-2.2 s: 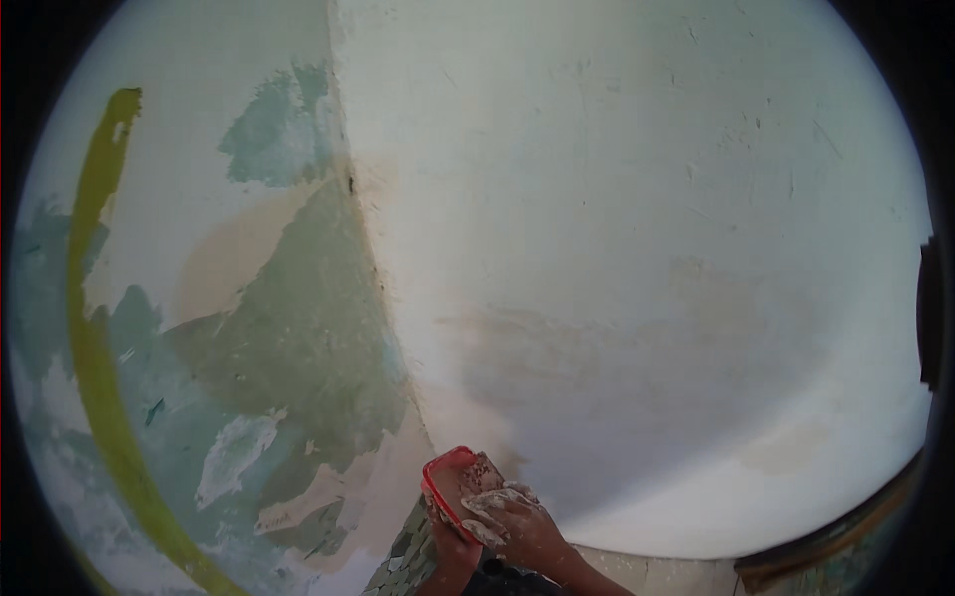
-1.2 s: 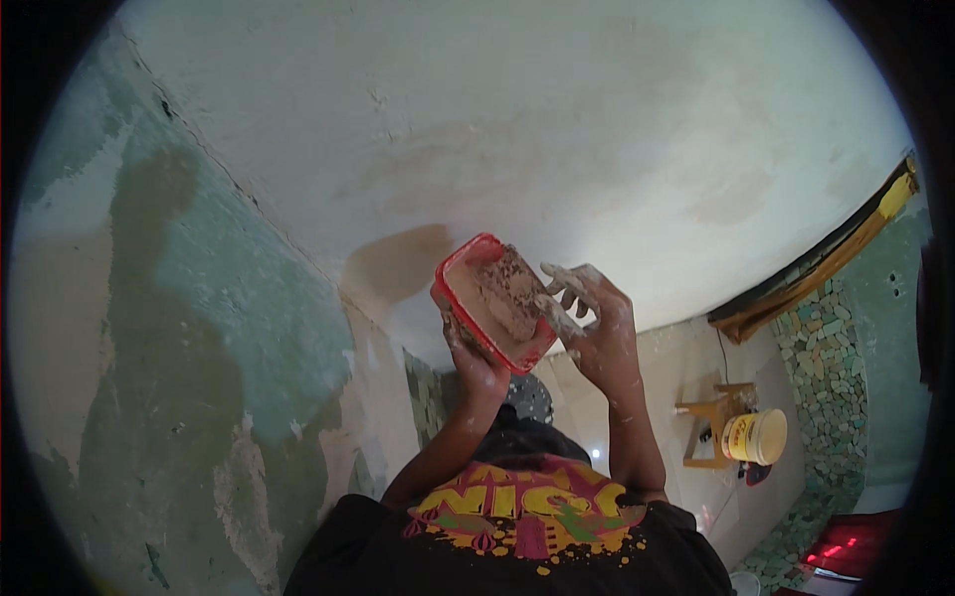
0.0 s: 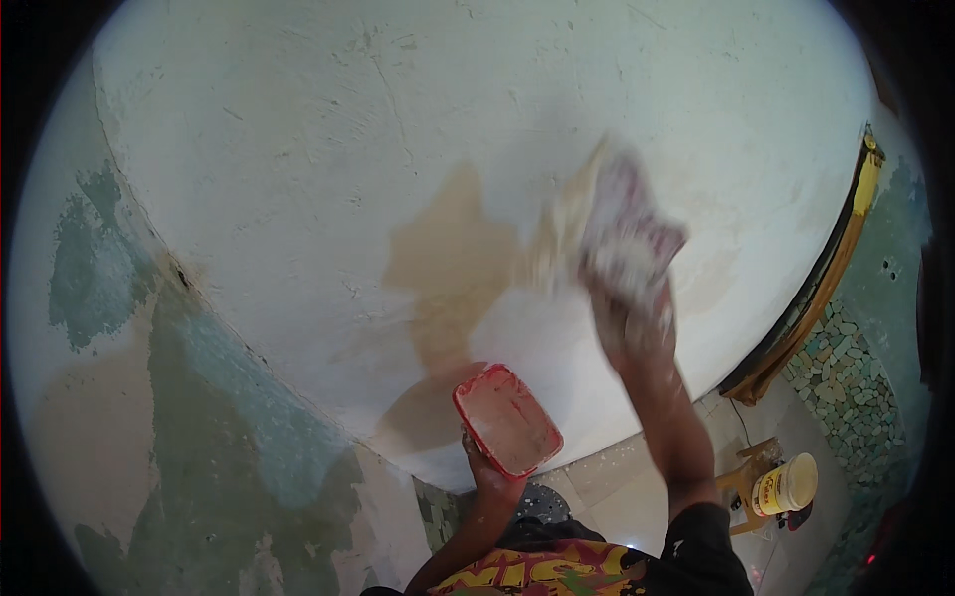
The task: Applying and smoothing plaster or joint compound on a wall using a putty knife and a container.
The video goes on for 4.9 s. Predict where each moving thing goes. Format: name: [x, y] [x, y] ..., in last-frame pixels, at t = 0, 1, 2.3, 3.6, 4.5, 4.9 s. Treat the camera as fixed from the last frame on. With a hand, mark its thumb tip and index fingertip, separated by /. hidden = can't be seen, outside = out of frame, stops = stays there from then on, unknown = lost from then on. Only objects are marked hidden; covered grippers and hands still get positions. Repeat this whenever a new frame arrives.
red plastic container: [507, 420] [502, 436] [514, 448] stops
plaster-covered putty knife: [604, 221] [567, 77] [677, 77] [740, 94] [761, 97] [697, 141]
left hand: [464, 431]/[487, 405] [457, 433]/[480, 412] [474, 443]/[495, 422] [480, 439]/[497, 418] [479, 442]/[501, 430] [477, 440]/[501, 428]
right hand: [625, 278]/[615, 237] [604, 119]/[596, 69] [675, 107]/[683, 102] [743, 116]/[738, 81] [748, 95]/[746, 74] [713, 174]/[706, 146]

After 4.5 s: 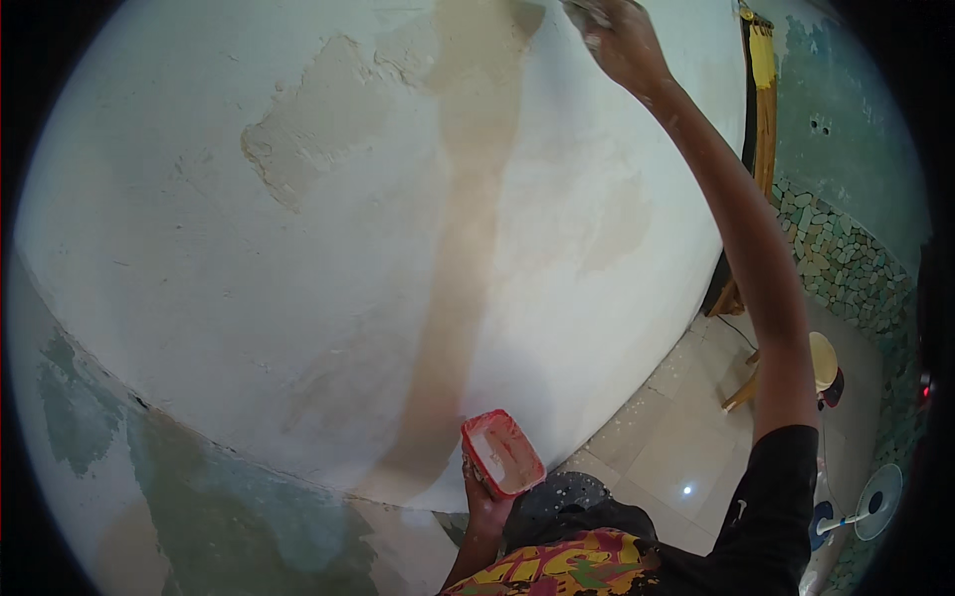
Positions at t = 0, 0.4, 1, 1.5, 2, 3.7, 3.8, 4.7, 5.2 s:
red plastic container: [503, 454] [500, 452] [499, 458] [506, 453] [506, 449] [523, 444] [523, 444] [530, 436] [520, 433]
plaster-covered putty knife: [583, 9] [544, 85] [564, 28] [634, 32] [542, 35] [377, 67] [378, 83] [341, 77] [300, 175]
left hand: [465, 457]/[483, 437] [464, 455]/[484, 436] [462, 459]/[486, 442] [475, 459]/[496, 438] [467, 449]/[492, 433] [488, 430]/[517, 417] [486, 430]/[516, 416] [492, 424]/[520, 411] [482, 423]/[511, 409]
right hand: [568, 14]/outside [575, 108]/[555, 85] [586, 28]/[573, 23] [646, 45]/[651, 31] [563, 46]/[563, 18] [403, 78]/[376, 45] [405, 96]/[368, 68] [369, 87]/[362, 47] [342, 178]/[310, 152]

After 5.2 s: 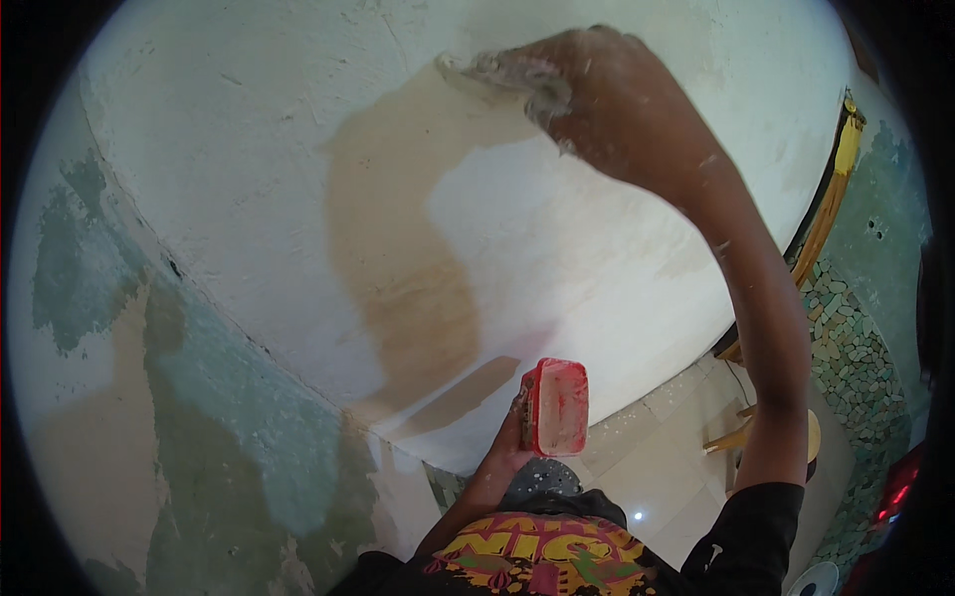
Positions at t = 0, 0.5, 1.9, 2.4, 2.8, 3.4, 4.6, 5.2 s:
plaster-covered putty knife: [504, 77] [663, 73] [568, 26] [646, 78] [626, 118] [658, 41] [517, 71] [689, 84]
right hand: [553, 102]/[522, 61] [672, 117]/[666, 96] [638, 63]/[585, 27] [675, 98]/[645, 74] [659, 136]/[628, 106] [677, 86]/[649, 47] [551, 78]/[520, 68] [702, 124]/[672, 77]

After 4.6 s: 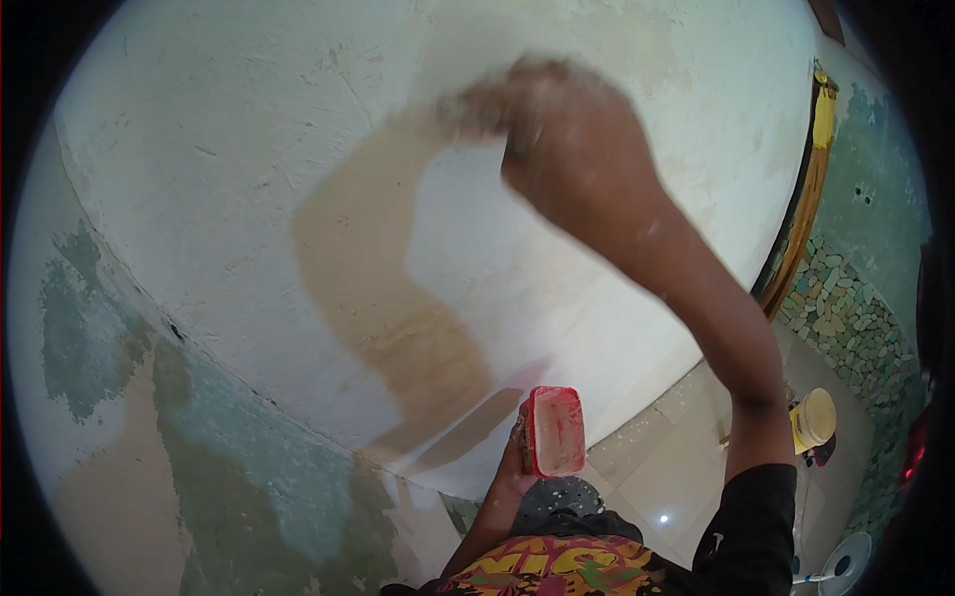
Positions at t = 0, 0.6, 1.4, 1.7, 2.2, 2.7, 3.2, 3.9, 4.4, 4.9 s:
red plastic container: [555, 432] [552, 433] [562, 437] [559, 435] [560, 433] [582, 435] [565, 442] [586, 420] [580, 425] [575, 427]
plaster-covered putty knife: [470, 112] [648, 91] [583, 149] [633, 88] [614, 75] [505, 60] [584, 86] [636, 111] [505, 209] [581, 146]
left hand: [523, 416]/[553, 407] [520, 415]/[546, 407] [533, 413]/[565, 407] [532, 414]/[562, 408] [529, 415]/[559, 407] [552, 413]/[585, 409] [532, 428]/[557, 421] [558, 401]/[582, 396] [549, 414]/[573, 406] [543, 420]/[571, 409]
right hand: [504, 113]/[472, 108] [667, 130]/[630, 87] [592, 189]/[575, 152] [641, 121]/[613, 85] [599, 99]/[580, 69] [519, 116]/[507, 90] [609, 128]/[590, 96] [655, 149]/[637, 113] [542, 241]/[504, 191] [614, 159]/[603, 142]

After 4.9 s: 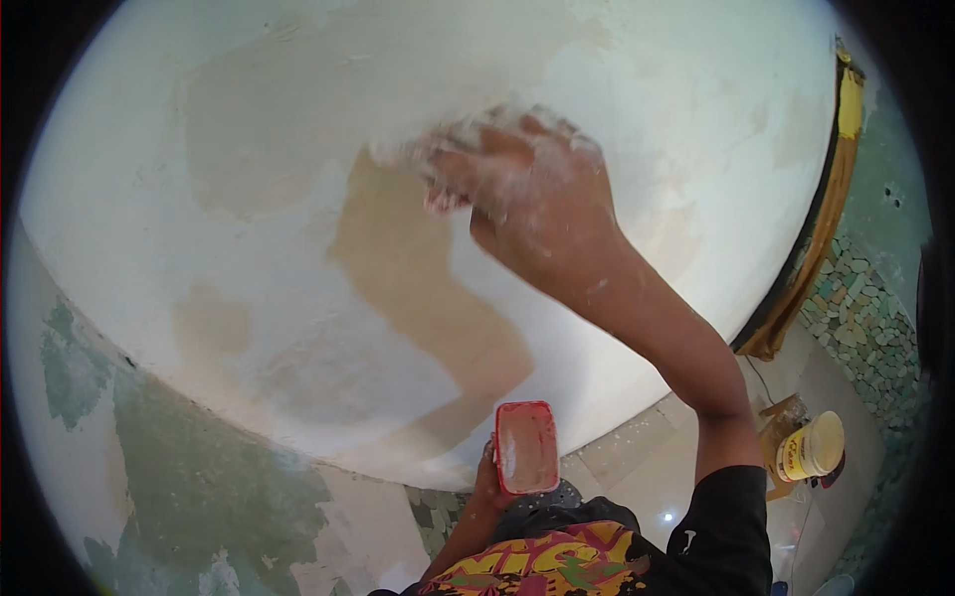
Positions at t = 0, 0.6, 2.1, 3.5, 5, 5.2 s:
red plastic container: [527, 447] [532, 445] [534, 444] [542, 451] [494, 461] [484, 460]
plaster-covered putty knife: [421, 155] [630, 99] [534, 134] [450, 191] [354, 217] [509, 101]
left hand: [492, 437]/[526, 427] [497, 434]/[530, 421] [500, 434]/[533, 421] [507, 437]/[543, 429] [459, 451]/[493, 440] [451, 451]/[484, 440]
right hand: [485, 161]/[451, 143] [649, 134]/[619, 94] [554, 137]/[534, 113] [505, 206]/[472, 178] [402, 249]/[368, 224] [522, 139]/[503, 107]

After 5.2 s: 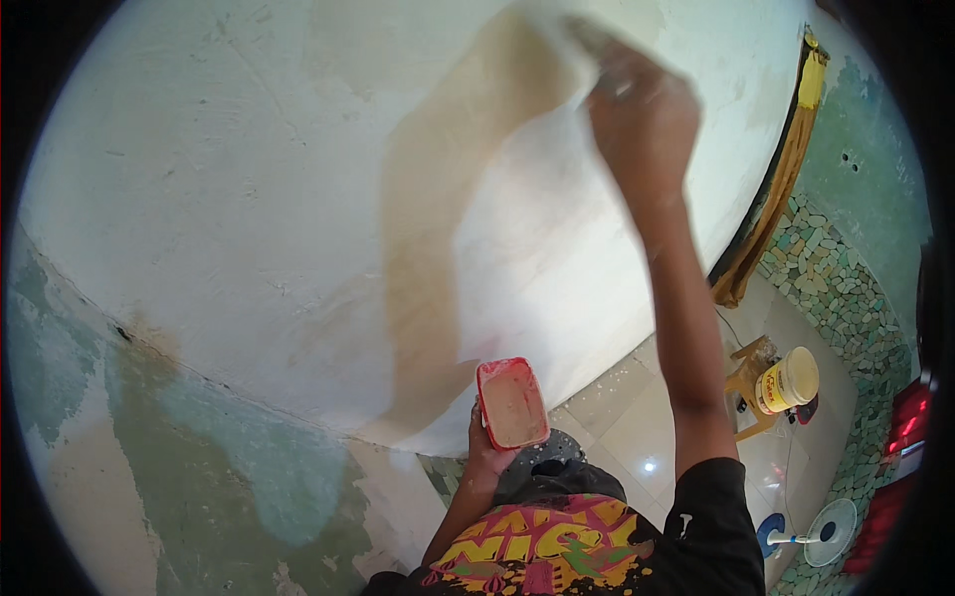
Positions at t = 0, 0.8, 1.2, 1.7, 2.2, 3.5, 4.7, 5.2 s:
red plastic container: [512, 404] [514, 388] [516, 385] [518, 388] [521, 392] [506, 393] [531, 401] [533, 400]
plaster-covered putty knife: [594, 52] [498, 124] [490, 90] [497, 54] [476, 60] [484, 125] [514, 141] [474, 60]
right hand: [601, 82]/[587, 56] [511, 168]/[475, 130] [493, 145]/[475, 107] [513, 105]/[498, 86] [493, 122]/[477, 79] [496, 181]/[467, 143] [524, 180]/[524, 148] [468, 117]/[470, 98]

